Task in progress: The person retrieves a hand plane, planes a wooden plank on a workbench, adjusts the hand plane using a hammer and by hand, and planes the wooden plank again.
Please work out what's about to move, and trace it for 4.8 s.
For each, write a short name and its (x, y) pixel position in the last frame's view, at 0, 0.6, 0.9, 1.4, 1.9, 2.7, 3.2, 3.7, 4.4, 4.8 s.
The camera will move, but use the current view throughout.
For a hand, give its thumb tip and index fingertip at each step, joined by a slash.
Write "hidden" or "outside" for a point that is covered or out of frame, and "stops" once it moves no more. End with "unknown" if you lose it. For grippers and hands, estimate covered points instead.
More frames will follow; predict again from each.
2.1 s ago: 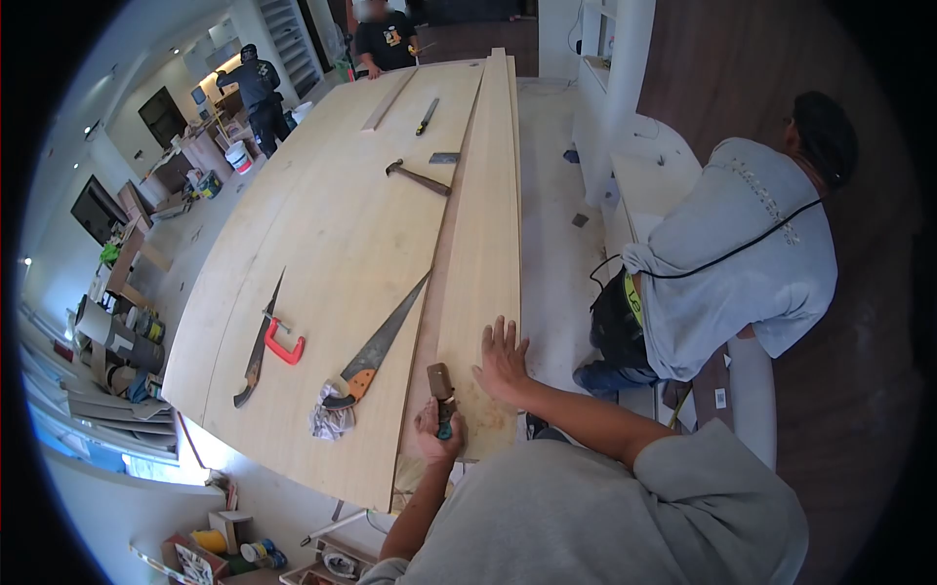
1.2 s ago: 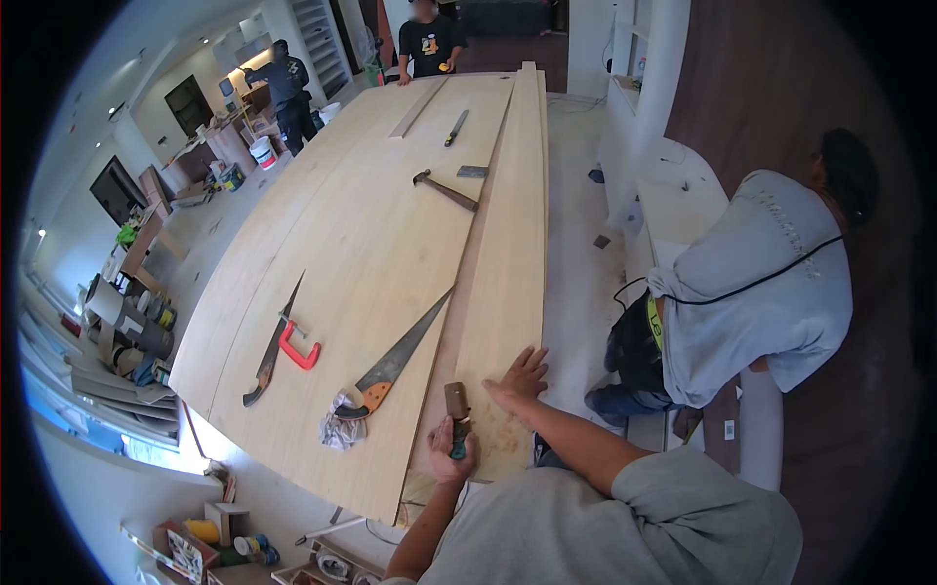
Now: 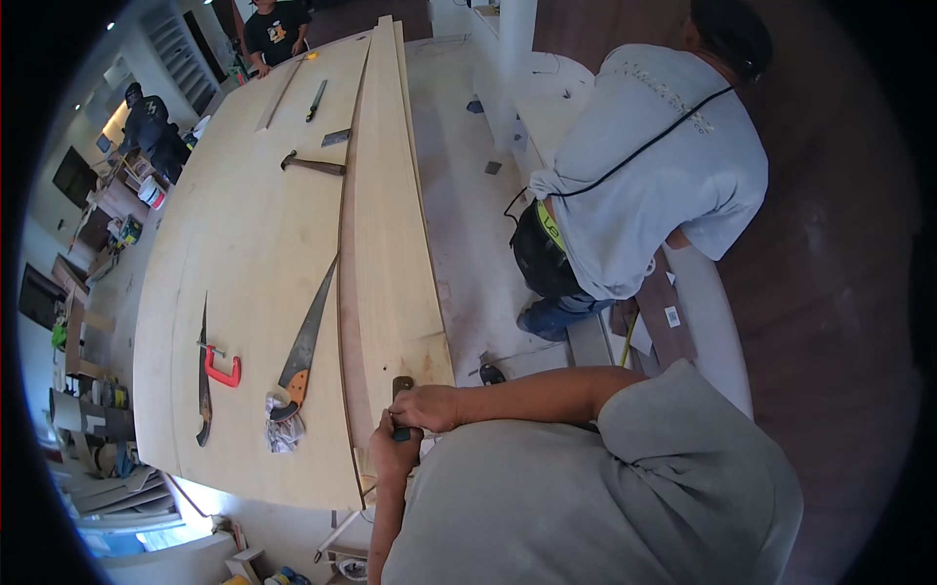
wooden hand plane: (401, 405) (415, 407) (418, 407) (420, 403) (416, 400) (422, 408) (432, 402) (432, 392) (418, 396) (410, 409)
left hand: (416, 428)/(389, 411) (429, 436)/(409, 418) (434, 436)/(413, 418) (436, 430)/(413, 413) (433, 427)/(404, 407) (393, 423)/(424, 407) (405, 413)/(436, 402) (407, 405)/(438, 391) (387, 413)/(420, 397) (384, 416)/(412, 404)
right hand: (411, 429)/(401, 422) (424, 425)/(428, 419) (431, 421)/(434, 417) (439, 397)/(442, 391) (522, 385)/(524, 379) (436, 412)/(440, 420) (444, 398)/(455, 405) (446, 386)/(446, 378) (429, 391)/(425, 319) (420, 398)/(408, 350)

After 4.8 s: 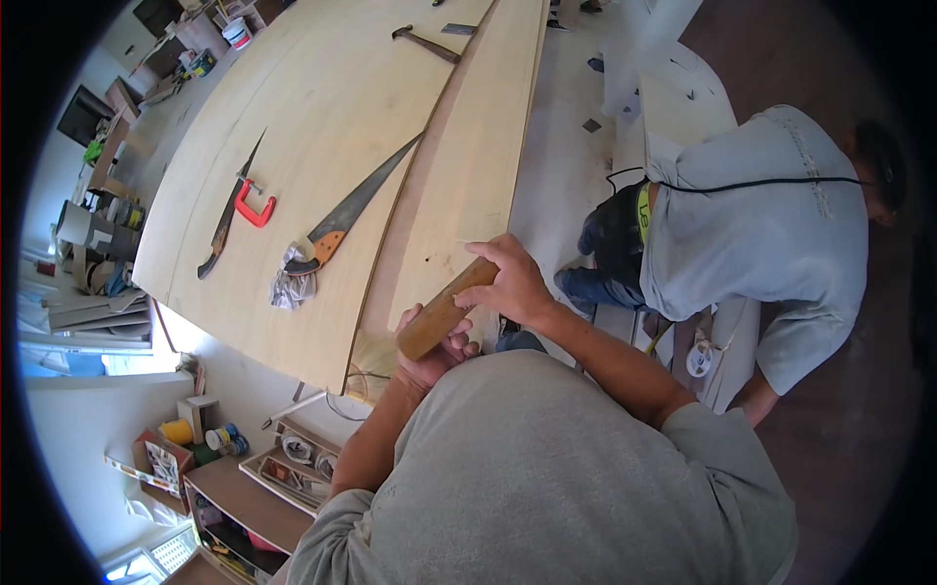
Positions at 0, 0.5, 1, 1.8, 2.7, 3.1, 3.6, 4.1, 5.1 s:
wooden hand plane: (447, 309) (447, 307) (445, 313) (435, 325) (435, 270) (432, 273) (427, 278) (344, 303) (370, 343)
left hand: (415, 305)/(451, 304) (407, 304)/(443, 302) (399, 301)/(451, 300) (388, 303)/(439, 300) (408, 277)/(414, 259) (407, 285)/(411, 265) (405, 288)/(410, 270) (357, 319)/(339, 307) (431, 298)/(419, 272)
right hand: (462, 301)/(472, 246) (462, 279)/(463, 250) (436, 285)/(438, 267) (416, 299)/(415, 281) (438, 256)/(411, 257) (434, 270)/(412, 266) (430, 279)/(410, 276) (461, 271)/(482, 256) (468, 243)/(499, 228)

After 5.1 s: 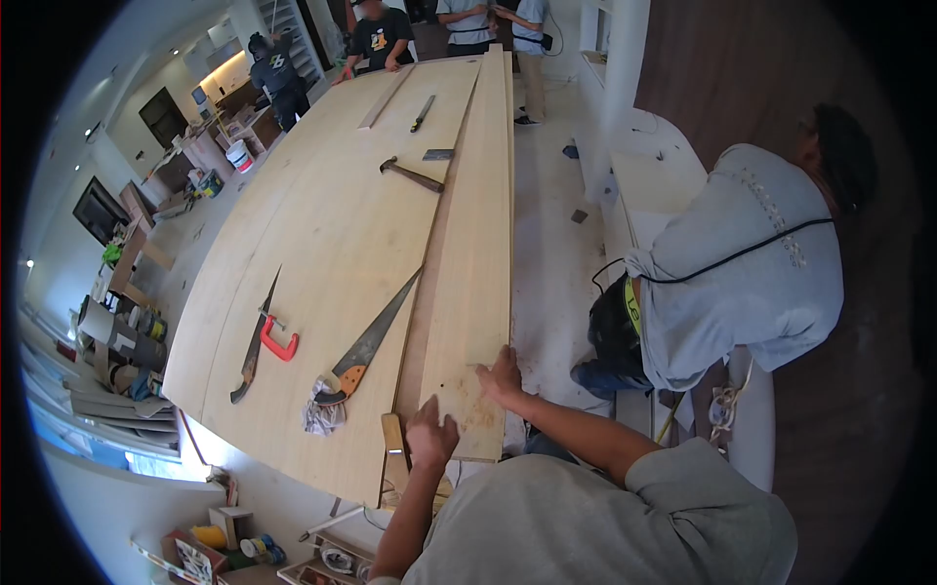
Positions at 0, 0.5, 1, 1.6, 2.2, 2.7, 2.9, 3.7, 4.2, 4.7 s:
wooden hand plane: (394, 443) (394, 443) (394, 443) (394, 443) (394, 443) (394, 443) (394, 443) (427, 483) (418, 523) (316, 513)
left hand: (450, 421)/(436, 400) (364, 442)/(339, 440) (413, 521)/(395, 526) (470, 523)/(472, 525) (441, 497)/(444, 497) (433, 477)/(432, 478) (432, 472)/(431, 472) (452, 472)/(455, 472) (441, 526)/(443, 524) (368, 525)/(358, 515)
right hand: (477, 367)/(503, 349) (488, 371)/(494, 352) (423, 421)/(410, 389) (343, 458)/(317, 439) (338, 473)/(313, 450) (346, 471)/(314, 452) (345, 471)/(315, 451) (338, 475)/(312, 450) (336, 473)/(313, 451) (415, 457)/(393, 433)

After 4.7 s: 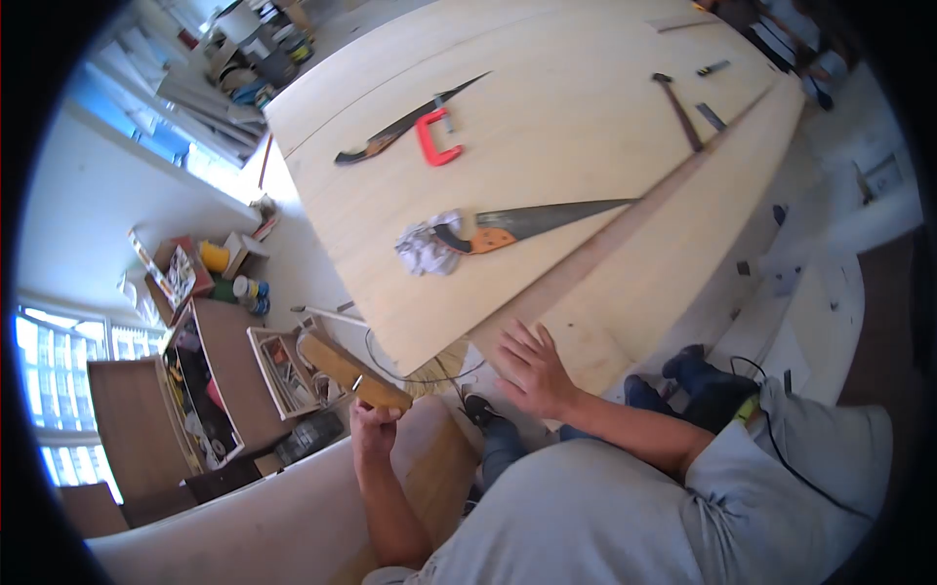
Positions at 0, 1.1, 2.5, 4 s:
wooden hand plane: (353, 373) (584, 188) stops
long narrow wooden plank: (732, 205) (732, 205) (703, 217) (695, 206)
left hand: (392, 409)/(387, 387) (586, 234)/(578, 218) (580, 351)/(588, 352) (580, 350)/(564, 335)
right hand: (499, 384)/(500, 344) (615, 401)/(635, 396) (606, 358)/(588, 361) (590, 421)/(590, 429)

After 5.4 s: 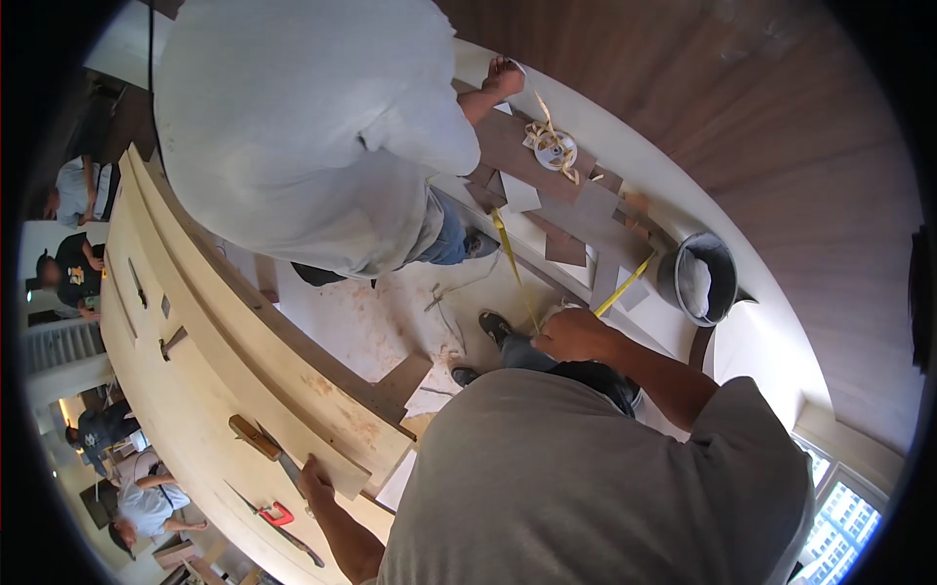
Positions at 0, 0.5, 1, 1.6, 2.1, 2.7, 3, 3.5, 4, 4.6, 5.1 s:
long narrow wooden plank: (198, 322) (220, 352) stops
yellow tape measure: (578, 314) (451, 390) (457, 394) (368, 438) (341, 570) (262, 470) (233, 456) (173, 515) (271, 500) (307, 502) (307, 502)
left hand: (309, 452)/(313, 452) (399, 412)/(396, 390) (412, 463)/(408, 439) (418, 456)/(424, 441) (301, 496)/(313, 444) (359, 515)/(354, 480) (315, 526)/(320, 523) (219, 540)/(228, 539) (253, 502)/(249, 492) (289, 487)/(281, 484) (277, 460)/(276, 466)
right hand: (535, 341)/(559, 348) (427, 353)/(418, 369) (439, 365)/(429, 370) (294, 509)/(296, 510) outside outside (199, 533)/(190, 509) (398, 449)/(405, 438) (415, 463)/(424, 443) (380, 476)/(388, 461) (397, 460)/(412, 454)

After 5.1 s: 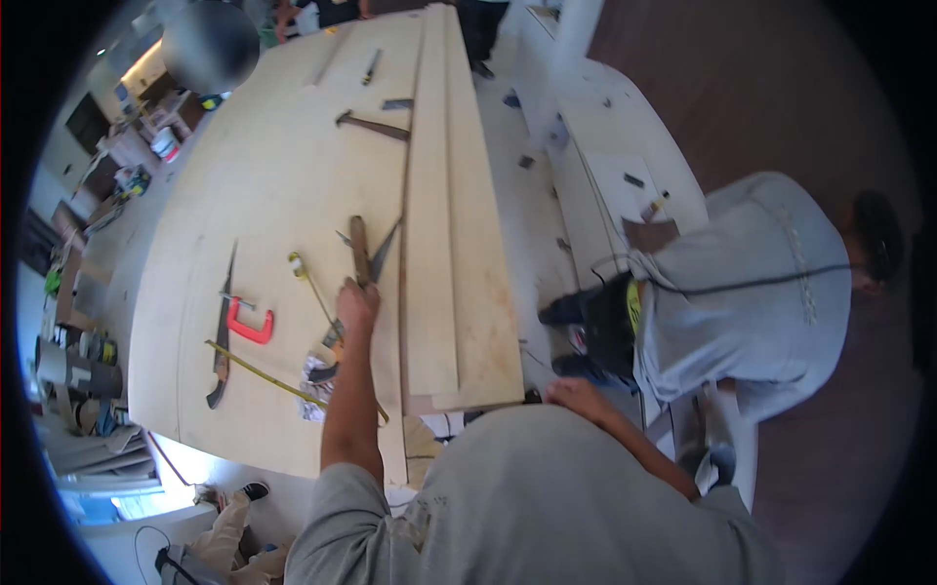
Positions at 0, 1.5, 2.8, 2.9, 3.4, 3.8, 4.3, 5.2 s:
wooden hand plane: (360, 253) (591, 314) (561, 366) (561, 379) (528, 386) (529, 384) (537, 399) (519, 350)
left hand: (371, 286)/(355, 289) (595, 348)/(582, 348) (577, 389)/(585, 377) (571, 369)/(572, 361) (537, 365)/(532, 358) (539, 359)/(530, 353) (542, 380)/(532, 375) (526, 334)/(521, 330)
right hand: (548, 390)/(549, 399) (598, 320)/(571, 321) (586, 377)/(555, 371) (575, 372)/(555, 360) (540, 394)/(535, 389) (533, 382)/(535, 384) (538, 399)/(538, 396) (533, 350)/(533, 354)

